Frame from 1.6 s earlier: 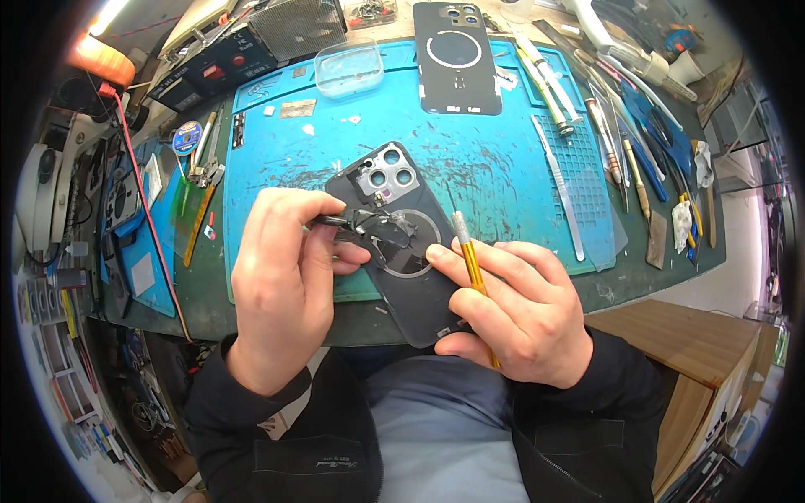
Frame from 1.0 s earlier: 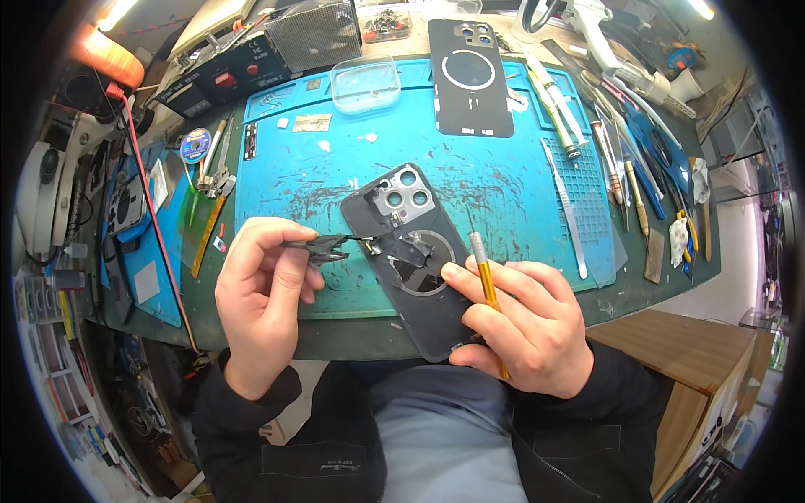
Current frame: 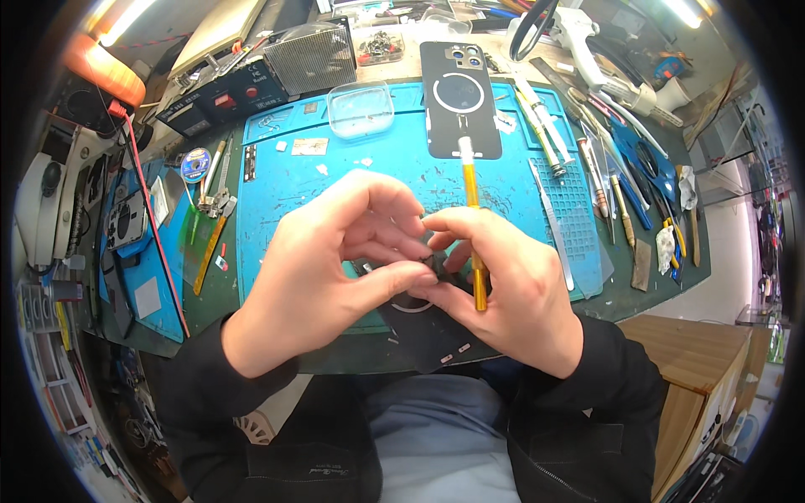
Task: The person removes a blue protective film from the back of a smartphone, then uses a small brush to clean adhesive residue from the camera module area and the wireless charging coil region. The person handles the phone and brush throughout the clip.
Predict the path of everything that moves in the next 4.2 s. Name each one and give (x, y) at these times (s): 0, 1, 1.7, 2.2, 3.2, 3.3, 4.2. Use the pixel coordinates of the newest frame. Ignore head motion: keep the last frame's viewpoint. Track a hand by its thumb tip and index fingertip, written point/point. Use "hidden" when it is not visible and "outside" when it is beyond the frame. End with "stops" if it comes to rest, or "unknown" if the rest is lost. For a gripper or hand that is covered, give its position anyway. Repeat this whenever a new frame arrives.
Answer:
phone back panel with peeling black film: (419, 299) (411, 280) (413, 278) (417, 282) (406, 282) stops
gold-handled craft knife: (473, 206) (449, 209) (461, 209) (540, 237) (453, 301) (452, 301) (496, 303)
left hand: (411, 286)/(416, 211) (366, 257)/(367, 238) (364, 258)/(366, 232) (389, 290)/(430, 259) (373, 278)/(417, 250) (369, 278)/(413, 251) (292, 320)/(287, 320)
right hand: (426, 282)/(436, 229) (429, 264)/(425, 237) (441, 246)/(443, 229) (462, 296)/(486, 243) (435, 337)/(454, 326) (435, 337)/(454, 327) (461, 348)/(473, 324)

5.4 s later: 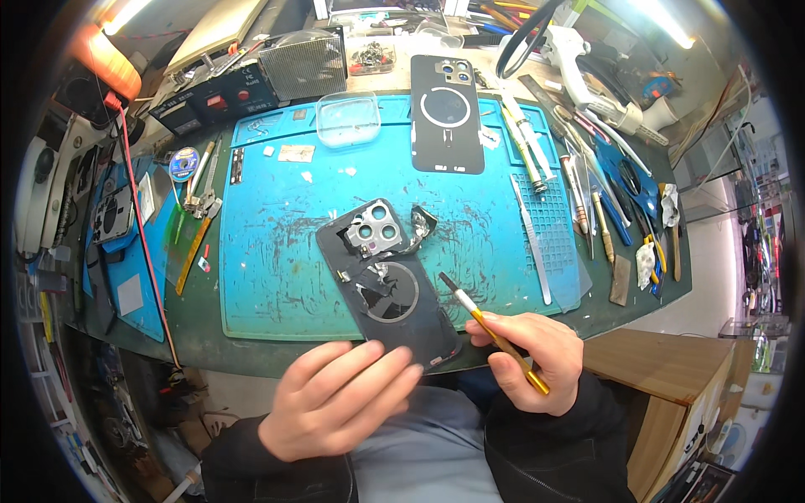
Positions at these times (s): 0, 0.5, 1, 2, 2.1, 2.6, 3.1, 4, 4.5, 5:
phone back panel with peeling black film: (387, 290) (353, 309) (334, 312) (382, 344) (385, 343) (476, 351) (512, 403) (481, 421) (479, 419) (476, 475)
gold-handled craft knife: (494, 334) (484, 356) (478, 360) (526, 284) stops
left hand: (395, 398)/(402, 375) (319, 385)/(325, 375) (308, 368)/(313, 359) (352, 402)/(330, 420) (356, 405)/(348, 424) (429, 384)/(447, 341) (475, 416)/(491, 389) (485, 424)/(487, 402) (479, 420)/(481, 398) (449, 458)/(474, 460)
right hand: (485, 355)/(485, 318) (485, 371)/(475, 347) (467, 384)/(471, 362) (453, 321)/(402, 329) (440, 329)/(398, 322) (510, 371)/(496, 341) (528, 424)/(518, 400) (505, 423)/(498, 421) (500, 424)/(502, 423) (496, 460)/(507, 464)

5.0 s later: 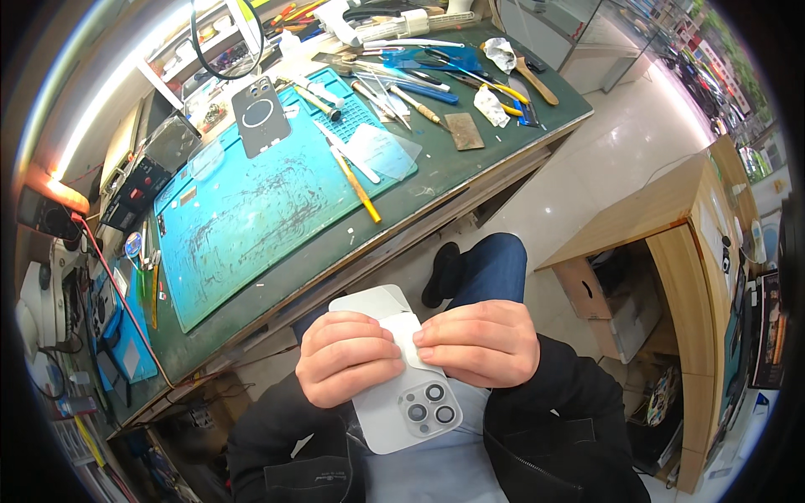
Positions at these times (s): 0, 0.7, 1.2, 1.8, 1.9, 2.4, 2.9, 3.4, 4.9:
phone back panel with peeling black film: (395, 367) (400, 377) (387, 348) (389, 317) (388, 316) (390, 317) (389, 316) (388, 317) (340, 357)
left hand: (389, 371)/(401, 358) (398, 377)/(401, 354) (401, 352)/(395, 330) (407, 326)/(399, 307) (407, 326)/(399, 306) (407, 327)/(400, 308) (405, 327)/(398, 306) (401, 331)/(395, 310) (395, 366)/(377, 349)
right hand: (434, 354)/(431, 346) (423, 360)/(428, 344) (427, 329)/(428, 322) (418, 312)/(432, 314) (418, 312)/(431, 312) (419, 315)/(431, 312) (418, 313)/(429, 311) (420, 317)/(428, 314) (430, 326)/(441, 316)

